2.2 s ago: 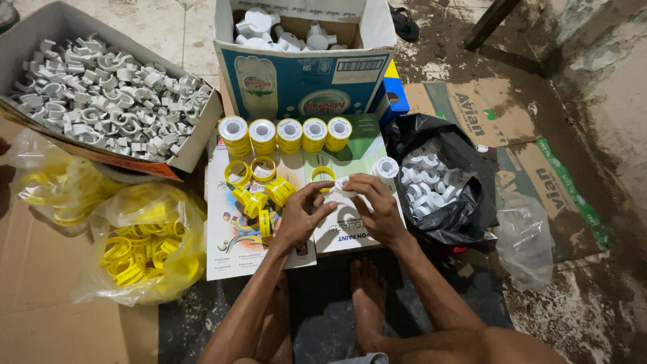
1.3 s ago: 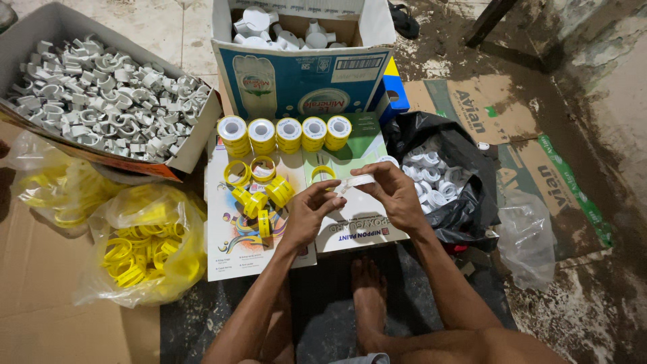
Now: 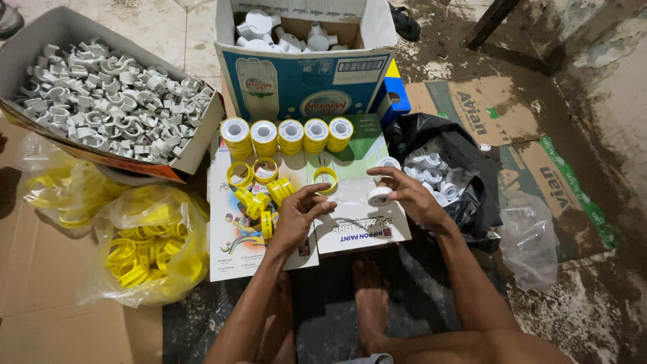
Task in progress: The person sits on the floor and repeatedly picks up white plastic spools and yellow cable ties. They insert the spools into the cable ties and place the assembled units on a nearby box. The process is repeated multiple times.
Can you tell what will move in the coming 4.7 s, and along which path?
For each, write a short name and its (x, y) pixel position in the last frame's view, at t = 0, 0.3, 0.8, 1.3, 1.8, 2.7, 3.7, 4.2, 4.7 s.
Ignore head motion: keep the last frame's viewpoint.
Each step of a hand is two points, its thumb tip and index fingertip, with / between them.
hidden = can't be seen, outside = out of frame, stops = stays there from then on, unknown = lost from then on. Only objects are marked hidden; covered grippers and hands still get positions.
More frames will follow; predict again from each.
white tape spool: (380, 196) (381, 198) (380, 203) (373, 203) (360, 203) (361, 201) (347, 203) stops
left hand: (331, 204)/(329, 185) (328, 203)/(328, 185) (330, 206)/(331, 187) (336, 212)/(337, 190) (340, 217)/(341, 191) (339, 218)/(342, 195) (339, 217)/(339, 191) (339, 216)/(340, 189) (339, 216)/(336, 195)
right hand: (389, 195)/(369, 168) (387, 198)/(372, 170) (371, 212)/(369, 192) (365, 209)/(365, 193) (351, 204)/(354, 193) (365, 211)/(355, 178) (344, 206)/(339, 179) (350, 216)/(338, 178) (341, 221)/(332, 188)

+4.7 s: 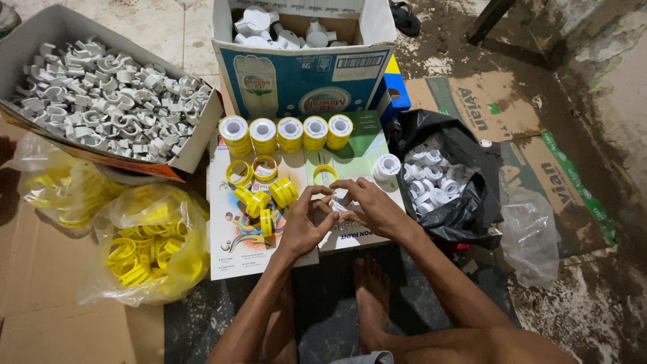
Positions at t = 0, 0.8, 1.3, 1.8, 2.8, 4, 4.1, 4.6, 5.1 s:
white tape spool: (341, 200) (339, 204) (340, 201) (340, 199) (327, 175) (326, 182) (327, 181) (334, 184) (332, 195)
yellow plastic ring: (325, 176) (325, 176) (325, 176) (325, 176) (325, 176) (325, 184) (326, 183) (331, 185) (331, 193)
left hand: (338, 213)/(335, 192) (323, 207)/(318, 197) (333, 215)/(330, 208) (332, 215)/(331, 206) (321, 203)/(322, 203) (316, 205)/(320, 201) (315, 205)/(320, 201) (325, 191)/(316, 188) (324, 191)/(321, 188)
right hand: (340, 218)/(331, 185) (336, 217)/(333, 191) (336, 205)/(335, 184) (336, 201)/(337, 181) (330, 186)/(323, 175) (327, 193)/(320, 184) (326, 191)/(322, 181) (328, 196)/(339, 162) (335, 193)/(331, 182)

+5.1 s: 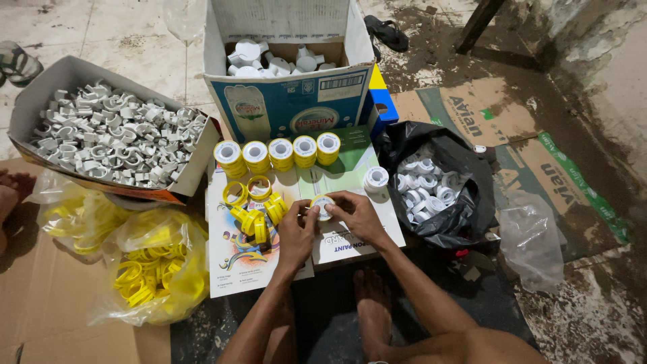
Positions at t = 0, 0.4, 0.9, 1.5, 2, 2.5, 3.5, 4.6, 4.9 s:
white tape spool: (322, 208) (323, 209) (322, 208) (317, 177) (254, 149) stops
yellow plastic ring: (322, 207) (323, 207) (322, 207) (317, 178) (254, 151) stops
yellow plastic ring: (279, 206) (279, 206) (279, 206) (279, 206) (279, 206) (279, 206) (279, 208) (321, 205) (323, 206)
left hand: (316, 206)/(314, 203) (316, 207)/(312, 203) (314, 207)/(313, 203) (315, 215)/(317, 216) (314, 229)/(314, 232) (315, 231)/(312, 239) (286, 228)/(296, 237) (312, 209)/(310, 197) (314, 210)/(312, 198)
right hand: (326, 206)/(323, 196) (326, 208)/(324, 197) (318, 225)/(321, 189) (308, 192)/(317, 164) (252, 164)/(253, 135) (253, 162)/(252, 133) (280, 223)/(260, 194) (366, 192)/(386, 175) (361, 187)/(387, 168)

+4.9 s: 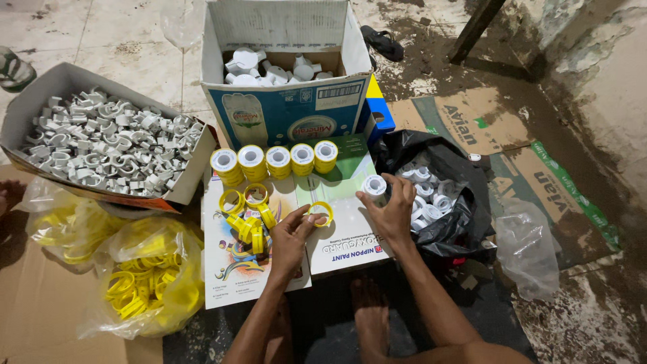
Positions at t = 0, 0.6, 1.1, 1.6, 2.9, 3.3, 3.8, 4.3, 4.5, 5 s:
white tape spool: (375, 185) (340, 204) (325, 212) (322, 213) (324, 220) (324, 219) (321, 217) (324, 206) (309, 175) (278, 151)
yellow plastic ring: (320, 213) (321, 216) (318, 213) (319, 213) (322, 215) (323, 214) (321, 216) (324, 207) (309, 176) (279, 153)
left hand: (312, 217)/(309, 205) (315, 218)/(313, 205) (315, 217)/(314, 204) (325, 221)/(316, 204) (320, 223)/(317, 213) (325, 224)/(319, 207) (323, 222)/(315, 208) (318, 216)/(314, 208) (316, 220)/(319, 215) (316, 223)/(320, 218)
right hand: (359, 195)/(385, 176) (327, 216)/(342, 188) (318, 228)/(330, 199) (318, 227)/(327, 201) (330, 215)/(327, 206) (330, 214)/(328, 205) (327, 217)/(325, 202) (321, 219)/(330, 193) (305, 190)/(314, 164) (277, 162)/(281, 135)

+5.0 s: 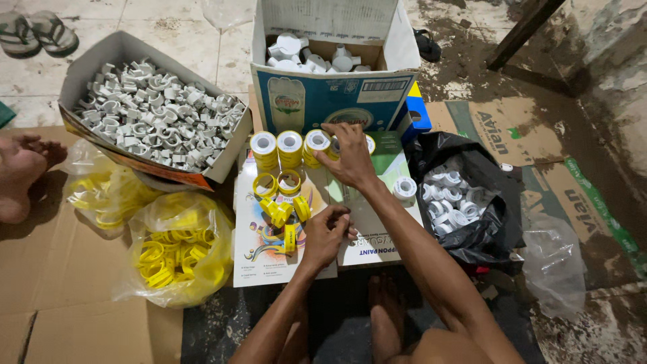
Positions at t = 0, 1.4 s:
yellow plastic ring: (301, 208) (317, 188)
right hand: (316, 152)/(322, 126) (324, 184)/(322, 171)

